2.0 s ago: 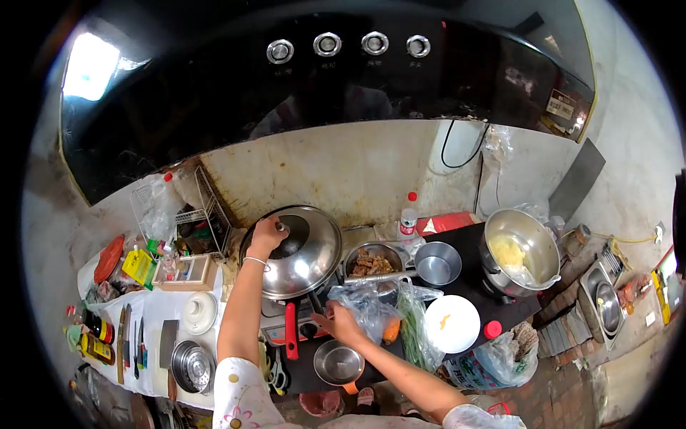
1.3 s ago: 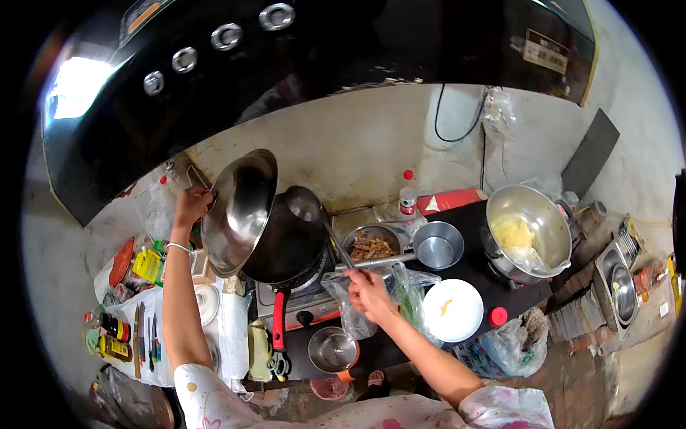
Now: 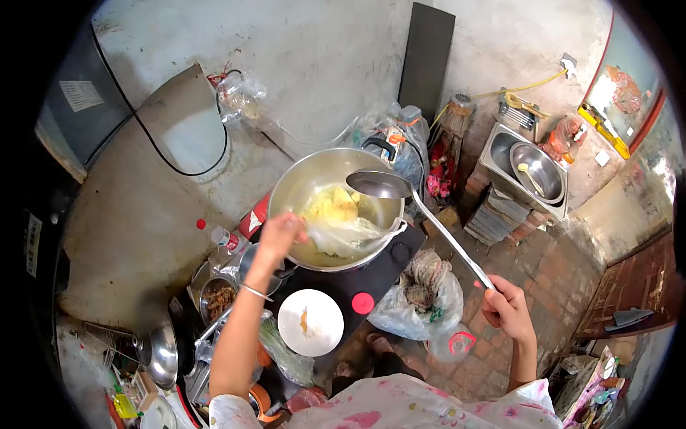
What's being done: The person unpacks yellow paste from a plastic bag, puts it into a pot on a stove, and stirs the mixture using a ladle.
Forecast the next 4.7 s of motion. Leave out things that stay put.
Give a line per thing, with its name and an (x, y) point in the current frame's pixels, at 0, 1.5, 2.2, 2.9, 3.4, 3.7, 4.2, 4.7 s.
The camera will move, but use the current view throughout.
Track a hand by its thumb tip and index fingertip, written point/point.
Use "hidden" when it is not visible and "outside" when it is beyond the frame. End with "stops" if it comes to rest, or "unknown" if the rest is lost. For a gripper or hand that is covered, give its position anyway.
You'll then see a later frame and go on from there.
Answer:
long steel ladle: (422, 207) (378, 214) (361, 194) (348, 215) (362, 226) (373, 237) (368, 235) (379, 228)
clear plastic paste bag: (345, 234) (325, 228) (329, 217) (332, 226) (336, 233) (348, 237) (351, 229) (349, 219)
left hand: (299, 221)/(303, 228) (276, 220)/(281, 222) (287, 217)/(287, 219) (292, 226)/(293, 228) (291, 240)/(295, 243) (313, 253)/(315, 254) (325, 261)/(318, 264) (332, 270)/(327, 272)
right hand: (488, 290)/(477, 286) (423, 250)/(432, 256) (395, 222)/(405, 224) (400, 239)/(410, 241) (423, 229)/(436, 230) (419, 244)/(436, 244) (427, 254)/(439, 255) (435, 250)/(445, 241)

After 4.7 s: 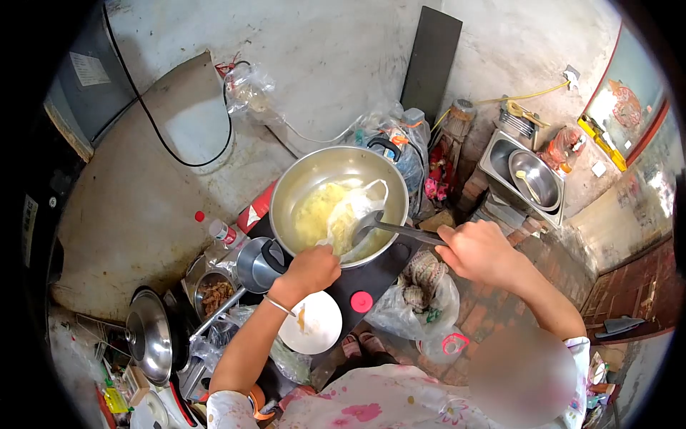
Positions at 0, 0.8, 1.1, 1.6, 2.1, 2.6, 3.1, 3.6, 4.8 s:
long steel ladle: (389, 227) (387, 195) (384, 204) (372, 230) (392, 230) (383, 212) (377, 222) (428, 189) (448, 196)
clear plastic paste bag: (353, 218) (357, 219) (352, 222) (354, 222) (354, 226) (359, 222) (355, 228) (362, 226) (319, 165)
left hand: (337, 268)/(330, 269) (332, 260)/(334, 258) (325, 251)/(328, 250) (324, 261)/(325, 260) (330, 265)/(330, 266) (335, 258)/(339, 254) (327, 254)/(331, 251) (336, 228)/(338, 223) (311, 104)/(308, 109)
right hand: (444, 250)/(453, 242) (424, 227)/(436, 227) (428, 236)/(440, 233) (415, 253)/(427, 248) (442, 258)/(450, 247) (419, 240)/(431, 235) (416, 247)/(428, 243) (484, 253)/(476, 253) (490, 273)/(472, 276)

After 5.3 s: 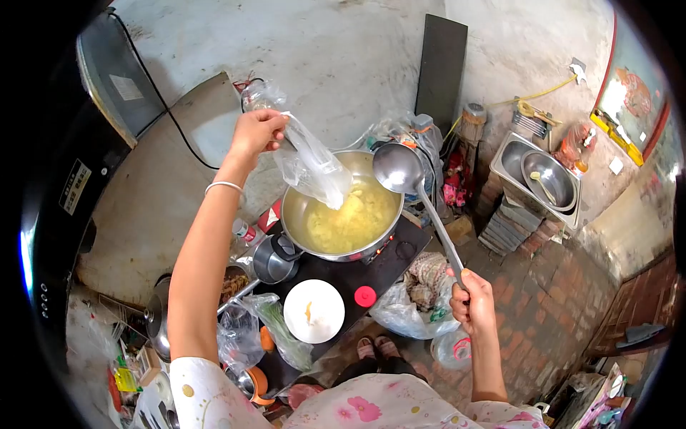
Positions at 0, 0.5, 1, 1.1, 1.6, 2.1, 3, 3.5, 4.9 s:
long steel ladle: (424, 199) (405, 222) (362, 332) (345, 353) (315, 387) (331, 392) (389, 263) (369, 191) (378, 203)
clear plastic paste bag: (313, 166) (314, 185) (249, 290) (245, 332) outside (281, 414) (305, 402) stops
left hand: (285, 116)/(286, 120) (281, 151)/(283, 152) (161, 351)/(166, 344) (168, 389)/(172, 382) outside outside/(255, 426) outside (327, 404)/(330, 402) (334, 369)/(337, 366)
right hand: (467, 270)/(452, 273) (453, 289)/(437, 293) (428, 391)/(411, 387) (420, 409)/(399, 404) outside outside (438, 311)/(427, 315) (394, 210)/(400, 212) (412, 208)/(417, 210)

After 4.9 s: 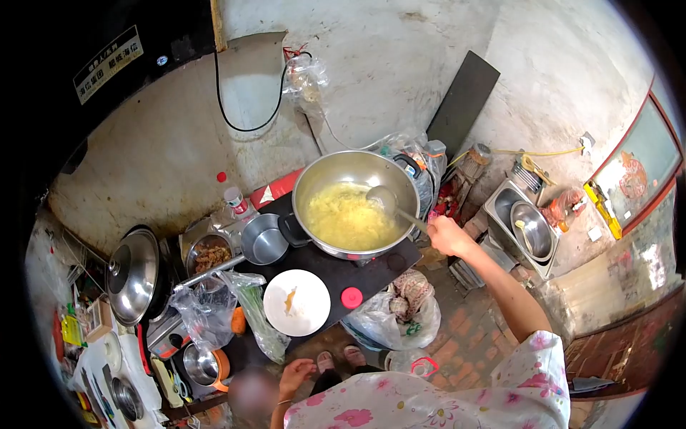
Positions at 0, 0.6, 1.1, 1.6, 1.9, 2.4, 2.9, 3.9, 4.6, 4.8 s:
long steel ladle: (401, 212) (364, 210) (398, 191) (352, 223) (353, 221) (411, 190) (374, 228) (403, 203) (359, 215) (384, 191)
left hand: (310, 366)/(312, 363) (309, 360)/(312, 356) (312, 350)/(316, 347) (298, 340)/(304, 338) (237, 330)/(244, 329) (213, 329)/(219, 326) (220, 327)/(226, 326) (223, 326)/(231, 324) (218, 332)/(225, 330) (220, 331)/(226, 328)
right hand: (433, 225)/(434, 228) (398, 223)/(400, 228) (431, 221)/(429, 219) (380, 231)/(383, 237) (394, 233)/(398, 236) (442, 225)/(439, 224) (401, 240)/(398, 248) (426, 227)/(427, 225) (396, 230)/(397, 235) (417, 223)/(408, 220)

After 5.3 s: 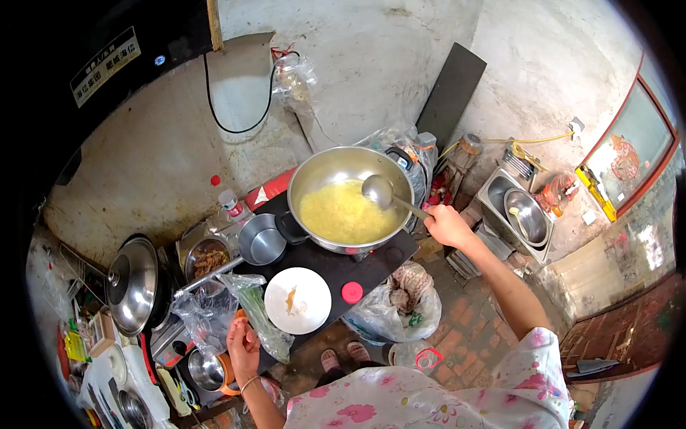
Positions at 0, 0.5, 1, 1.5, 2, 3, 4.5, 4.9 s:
long steel ladle: (398, 202) (356, 214) (383, 185) (358, 222) (356, 196) (340, 223) (391, 228) (391, 228)
left hand: (238, 323)/(246, 322) (234, 326)/(242, 324) (240, 321)/(247, 319) (283, 331)/(284, 329) (259, 330)/(253, 320) (249, 325)/(253, 321) (441, 377)/(440, 373) (510, 422)/(512, 416)
right hand: (428, 218)/(430, 217) (391, 222)/(392, 226) (415, 223)/(416, 215) (386, 229)/(387, 234) (388, 220)/(385, 226) (367, 229)/(370, 233) (481, 397)/(483, 393) outside

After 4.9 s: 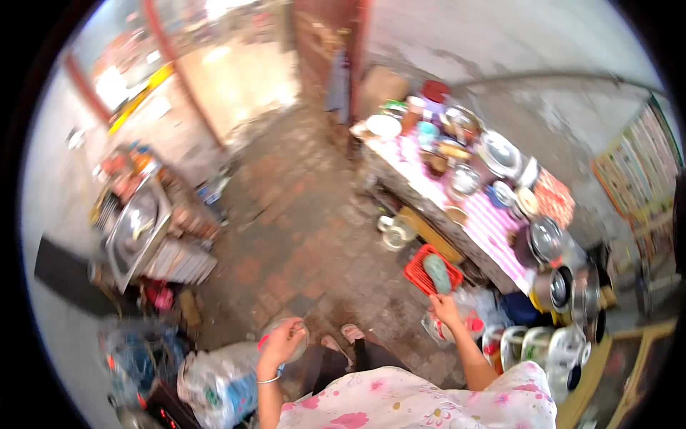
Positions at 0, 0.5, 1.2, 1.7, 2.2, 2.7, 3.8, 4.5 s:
purple canister with red lid: (434, 92) (434, 92) (434, 92) (434, 92) (432, 92) (429, 85) (258, 169) (215, 358)
left hand: (304, 333)/(300, 322) (302, 245)/(301, 239) (310, 156)/(310, 155) (334, 120)/(330, 122) (340, 115)/(335, 117) (340, 123)/(337, 126) (277, 166)/(237, 167) (226, 348)/(208, 377)
right hand: (431, 296)/(430, 303) (394, 250)/(397, 258) (417, 153)/(416, 159) (434, 83)/(444, 82) (425, 89)/(433, 80) (424, 81)/(430, 75) (273, 152)/(238, 143) (211, 348)/(188, 376)

